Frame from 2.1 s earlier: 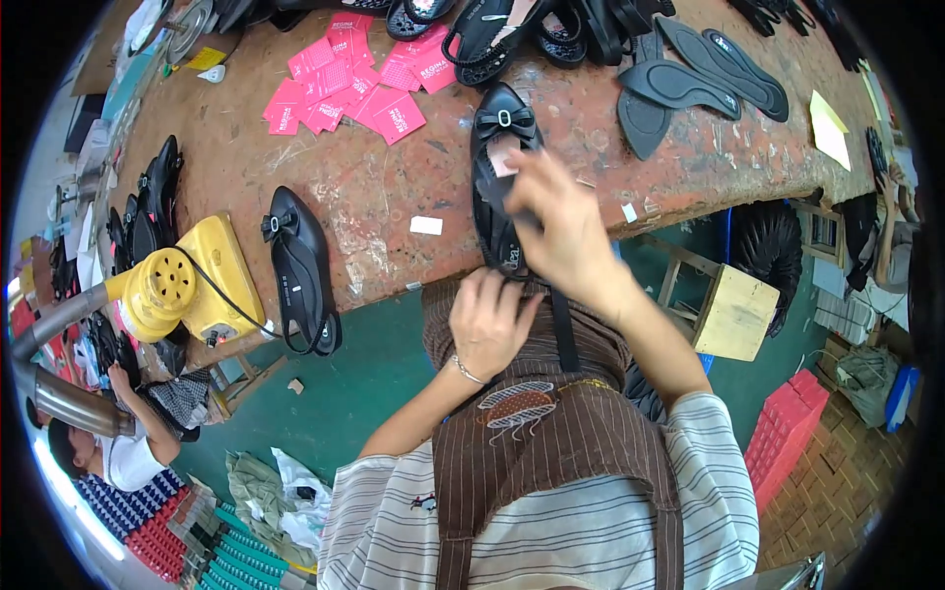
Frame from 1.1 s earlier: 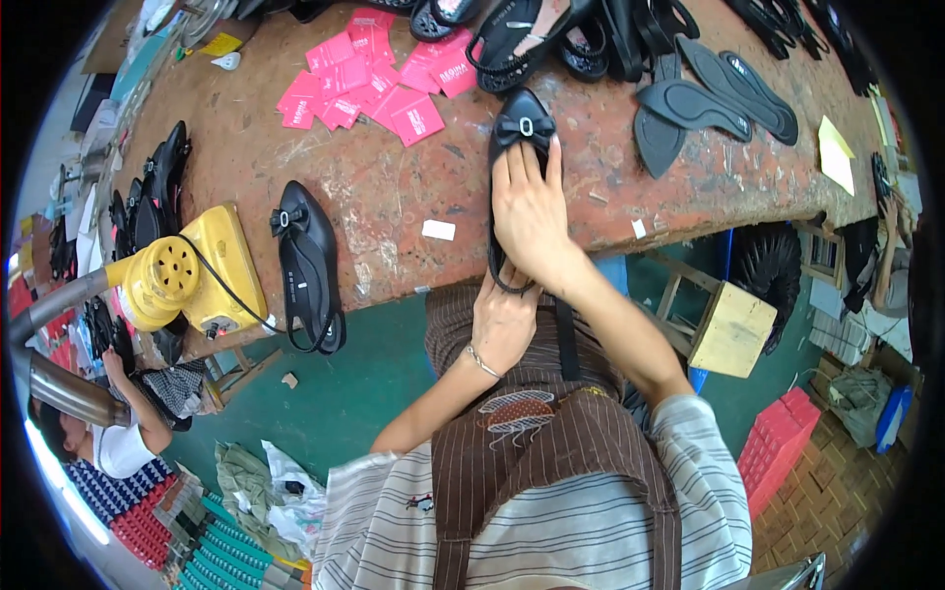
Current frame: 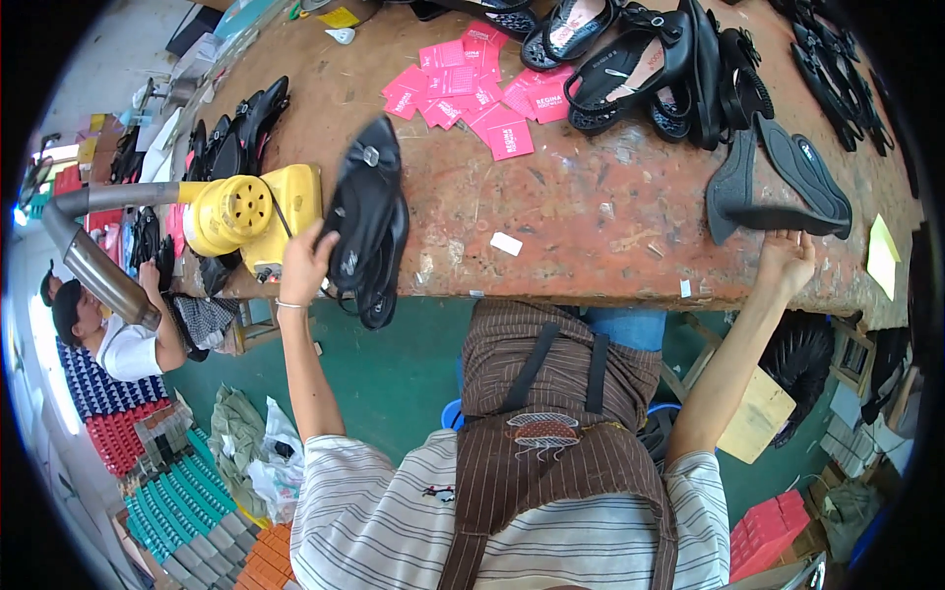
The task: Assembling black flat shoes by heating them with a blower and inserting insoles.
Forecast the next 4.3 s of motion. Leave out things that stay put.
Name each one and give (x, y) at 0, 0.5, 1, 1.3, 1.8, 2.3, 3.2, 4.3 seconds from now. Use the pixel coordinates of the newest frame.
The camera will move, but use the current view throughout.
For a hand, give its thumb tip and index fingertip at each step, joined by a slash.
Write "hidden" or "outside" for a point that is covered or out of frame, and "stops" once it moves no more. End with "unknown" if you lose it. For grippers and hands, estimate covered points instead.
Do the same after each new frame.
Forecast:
black slingback flat with bow: (363, 202) (380, 230) stops
black slingback flat with bow: (626, 74) (626, 74) (576, 243) (565, 246) (553, 252) (559, 237) (588, 216) (585, 215)
black insole: (357, 224) (368, 248) stops
black insole: (783, 218) (771, 258) (688, 263) (605, 251) (582, 255) (568, 233) (574, 241) (578, 240)
left hand: (335, 230)/(327, 226) (546, 144)/(539, 104) (529, 275)/(542, 269) (472, 268)/(468, 240) (491, 245)/(484, 241) (493, 254)/(490, 259) (575, 322)/(580, 301) (560, 318)/(559, 310)
right hand: (804, 235)/(800, 214) (794, 244)/(757, 206) (658, 291)/(661, 249) (557, 277)/(548, 255) (535, 282)/(518, 260) (584, 252)/(583, 226) (592, 240)/(600, 206) (602, 215)/(595, 197)

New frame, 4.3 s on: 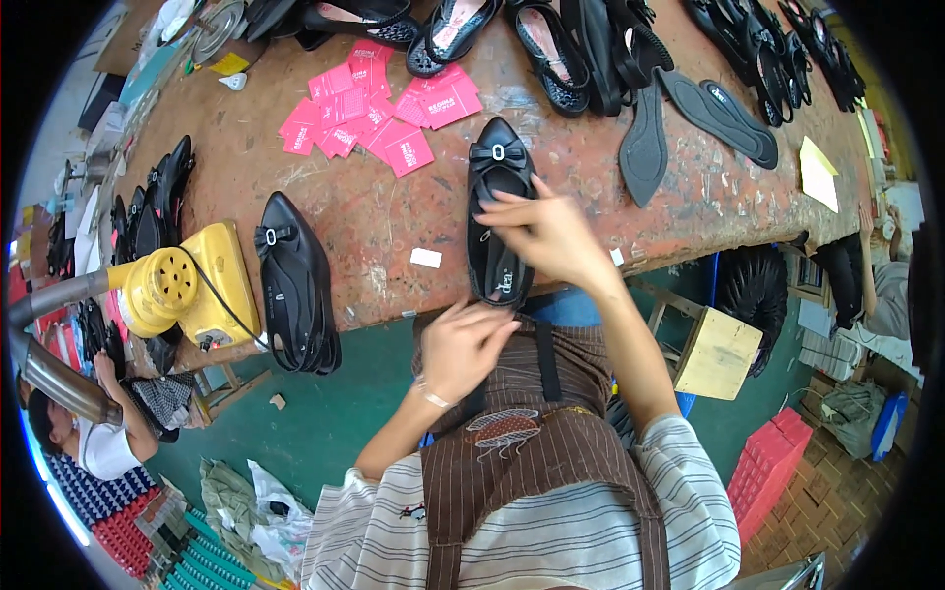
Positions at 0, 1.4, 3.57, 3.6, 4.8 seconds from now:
black slingback flat with bow: (501, 211) (262, 268) stops
black slingback flat with bow: (549, 55) (543, 44) (522, 226) (521, 225) (528, 210)
black insole: (502, 236) hidden (265, 289) stops
black insole: (644, 142) (663, 263) (520, 232) stops
left hand: (503, 316)/(500, 308) (509, 54)/(492, 54) (505, 314)/(491, 323) (514, 319)/(502, 320) (532, 317)/(533, 291)
right hand: (523, 203)/(513, 186) (705, 235)/(672, 213) (520, 172)/(524, 147) (525, 194)/(524, 167) (510, 195)/(516, 180)

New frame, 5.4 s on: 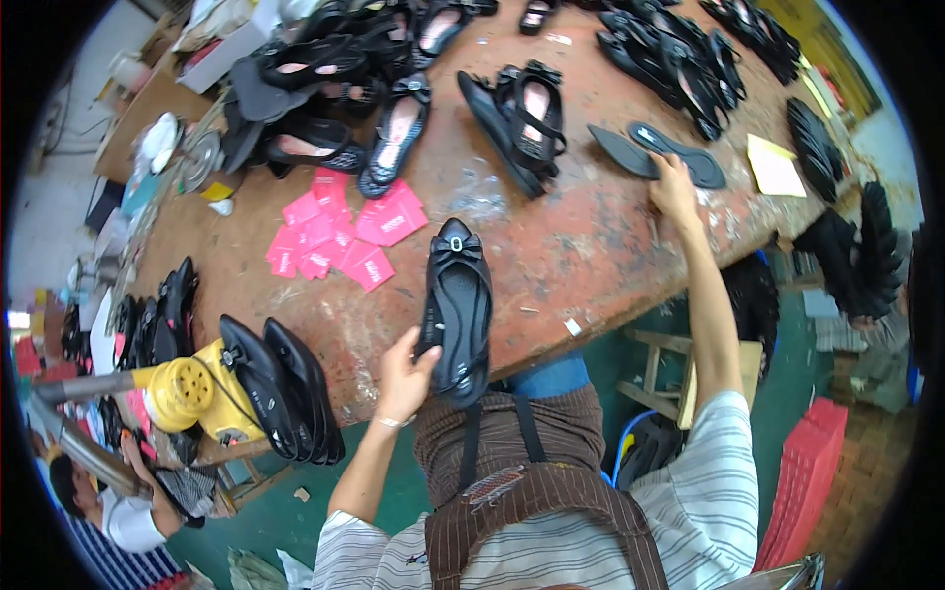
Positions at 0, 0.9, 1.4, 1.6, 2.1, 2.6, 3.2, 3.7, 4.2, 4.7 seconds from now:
black slingback flat with bow: (458, 310) (234, 395) stops
black slingback flat with bow: (394, 136) (394, 136) (437, 255) (453, 332) (439, 341) (440, 344) (442, 337) (433, 305) stops
black insole: (461, 327) (238, 407) stops
black insole: (642, 159) (647, 263) (609, 286) (520, 328) (464, 330) (457, 334) (451, 328) (430, 299) (435, 323) (441, 322)
left hand: (425, 354)/(418, 338) (350, 248)/(328, 218) (401, 310)/(398, 298) (403, 389)/(408, 359) (392, 381)/(381, 367) (407, 365)/(390, 364) (390, 362)/(393, 370) (500, 384)/(482, 351) (486, 383)/(480, 361) (489, 384)/(481, 358)
right hand: (655, 179)/(651, 150) (675, 232)/(659, 216) (618, 308)/(598, 274) (502, 360)/(486, 338) (438, 362)/(424, 352) (439, 371)/(422, 361) (465, 347)/(445, 333) (420, 280)/(415, 231) (435, 308)/(421, 279) (441, 320)/(432, 280)

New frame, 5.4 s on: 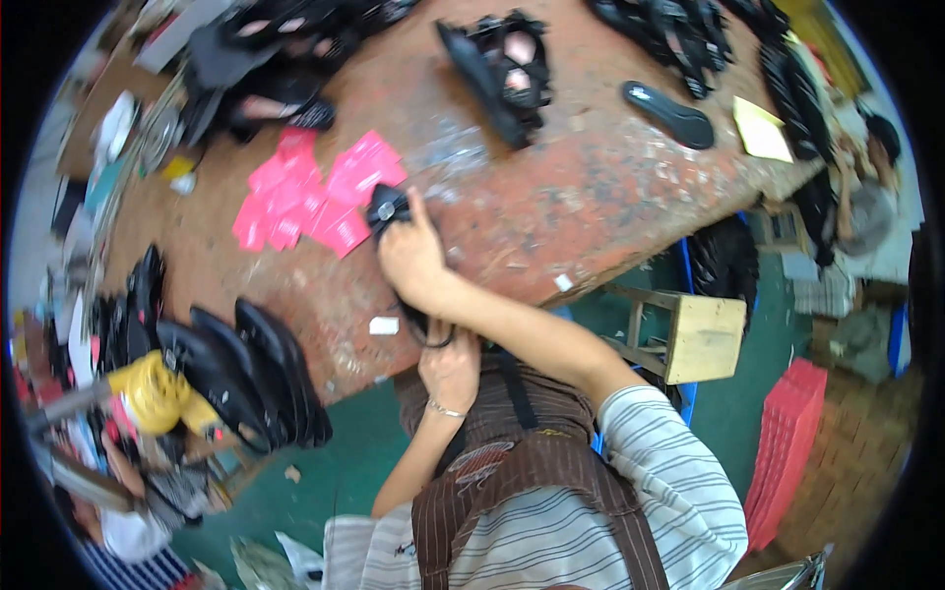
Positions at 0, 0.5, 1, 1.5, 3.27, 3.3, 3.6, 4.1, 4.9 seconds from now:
black slingback flat with bow: (406, 258) (308, 321) (310, 329) stops
black slingback flat with bow: (520, 62) (520, 62) (512, 103) (452, 292) (427, 259) (426, 257) (427, 251) stops
black insole: (360, 314) (311, 336) (314, 348) stops
black insole: (669, 115) (671, 118) (691, 200) (504, 280) (432, 281) (432, 284) (429, 281) (437, 279) (438, 280)
left hand: (469, 330)/(461, 317) (356, 382)/(342, 379) (458, 140)/(469, 129) (386, 333)/(367, 315) (487, 339)/(475, 308) (487, 340)/(477, 310) (486, 338)/(476, 315) (485, 341)/(483, 318) (482, 332)/(468, 306)
right hand: (395, 250)/(402, 248) (649, 131)/(664, 97) (707, 171)/(672, 168) (468, 319)/(454, 304) (432, 267)/(413, 212) (441, 286)/(420, 239) (438, 264)/(414, 233) (434, 267)/(428, 226) (430, 241)/(421, 228)

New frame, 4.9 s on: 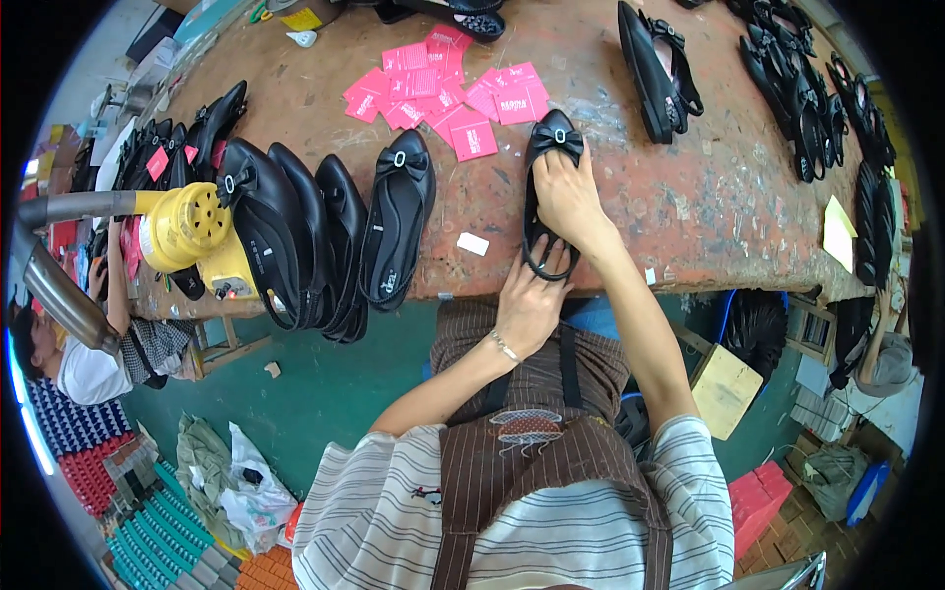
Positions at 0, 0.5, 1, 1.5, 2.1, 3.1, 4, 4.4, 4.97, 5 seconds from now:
black slingback flat with bow: (551, 195) (389, 178) hidden hidden hidden (383, 205) stops
black slingback flat with bow: (675, 71) (675, 71) (675, 71) hidden hidden (674, 68) (645, 44) (629, 236) (607, 155) (596, 142)
black slingback flat with bow: (647, 74) (647, 74) (647, 74) (647, 74) (647, 74) (647, 74) (595, 78) (595, 164) (559, 100) (553, 86)
black insole: (545, 221) (382, 204) hidden hidden hidden hidden (382, 228) stops
black insole: hidden hidden hidden hidden hidden (740, 426) (755, 196) (792, 229) (718, 266) (717, 266)
black insole: hidden hidden hidden hidden hidden hidden (731, 199) (758, 216) stops
left hand: (562, 289)/(561, 258) (406, 287)/(407, 263) (518, 231)/(507, 205) (699, 380)/(718, 375) (671, 401)/(698, 381) (683, 158)/(703, 119) (618, 70)/(608, 65) (567, 265)/(589, 257) (560, 183)/(573, 179) (551, 175)/(567, 170)
right hand: (547, 183)/(540, 169) (657, 274)/(648, 253) (639, 376)/(648, 358) (603, 417)/(601, 411) (609, 392)/(582, 400) (737, 427)/(738, 430) (754, 195)/(769, 185) (821, 217)/(785, 198) (747, 245)/(711, 252) (745, 247)/(710, 249)

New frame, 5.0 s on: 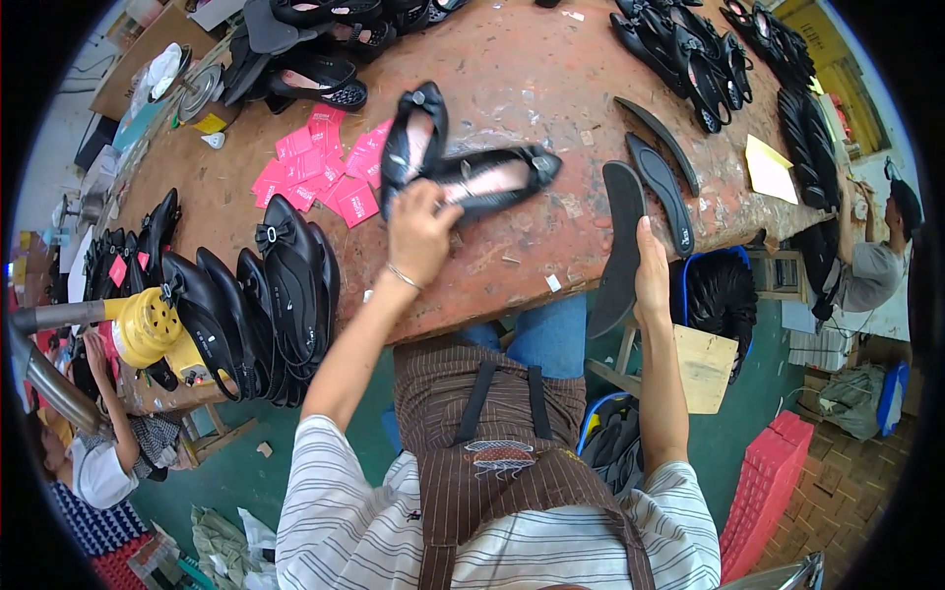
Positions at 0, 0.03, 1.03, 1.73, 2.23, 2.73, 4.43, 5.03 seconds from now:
black slingback flat with bow: (484, 180) (471, 171) (464, 288) (468, 254) (466, 232) (463, 228) (307, 210) (261, 246)
black slingback flat with bow: (413, 147) (403, 137) (391, 137) stops
black insole: (620, 248) (619, 248) (497, 287) (474, 249) (468, 230) (464, 257) (310, 241) hidden
black insole: (661, 189) (661, 189) (661, 189) (661, 189) (661, 189) (661, 189) (655, 186) (649, 229)
left hand: (445, 219)/(456, 212) (434, 214)/(447, 206) (415, 300)/(405, 295) (433, 307)/(427, 317) (504, 330)/(502, 285) (484, 334)/(486, 309) (304, 272)/(302, 279) (348, 213)/(327, 194)
right hand: (645, 217)/(609, 237) (643, 220)/(608, 234) (454, 316)/(441, 300) (495, 230)/(496, 201) (448, 218)/(451, 180) (454, 233)/(453, 199) (659, 208)/(673, 193) (676, 229)/(661, 233)

